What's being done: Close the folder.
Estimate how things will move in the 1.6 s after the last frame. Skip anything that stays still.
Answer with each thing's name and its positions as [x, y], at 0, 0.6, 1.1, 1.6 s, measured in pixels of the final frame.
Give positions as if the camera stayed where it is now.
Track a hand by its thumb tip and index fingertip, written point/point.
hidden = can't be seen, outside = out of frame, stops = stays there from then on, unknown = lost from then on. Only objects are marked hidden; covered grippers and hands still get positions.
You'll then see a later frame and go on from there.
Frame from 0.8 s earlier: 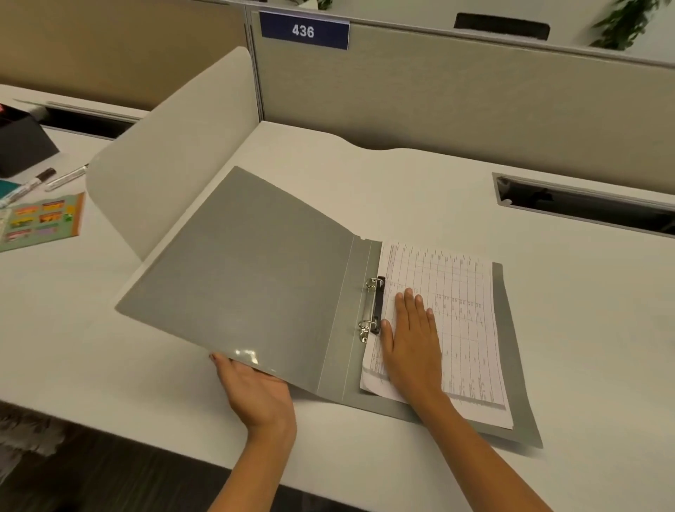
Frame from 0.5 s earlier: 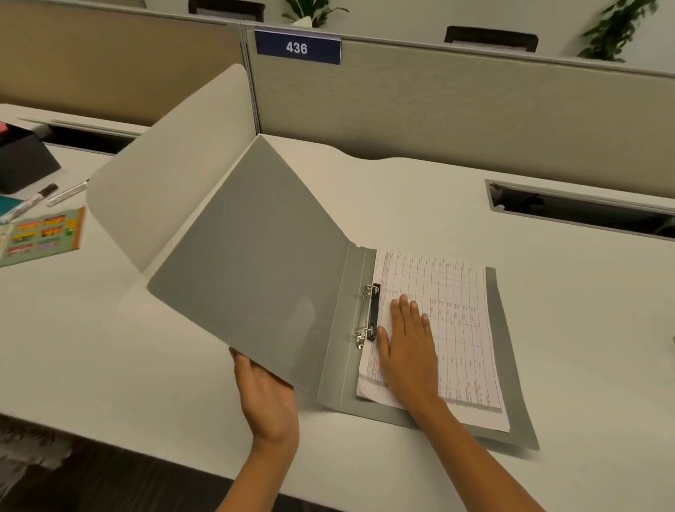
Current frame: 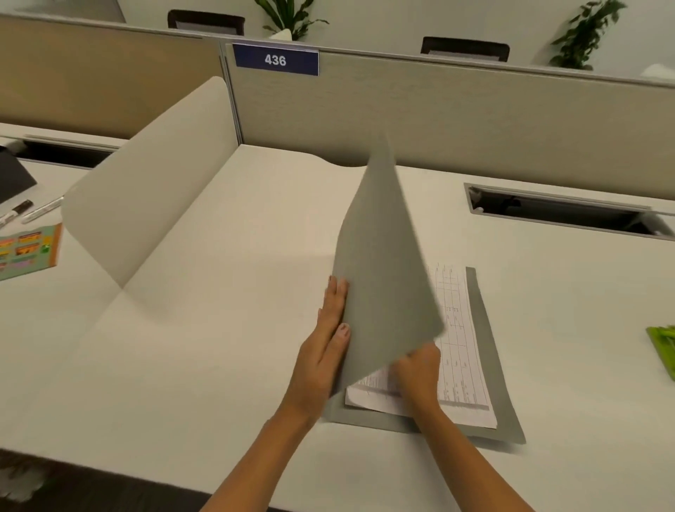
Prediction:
gray ring binder folder: [401, 311] [431, 331] [418, 333] [416, 334]
left hand: [347, 319]/[338, 276] [404, 327]/[387, 290] [409, 342]/[393, 307] [408, 340]/[394, 307]
right hand: [395, 345]/[393, 345] [536, 321]/[497, 333] [482, 338]/[501, 336] [468, 344]/[489, 325]

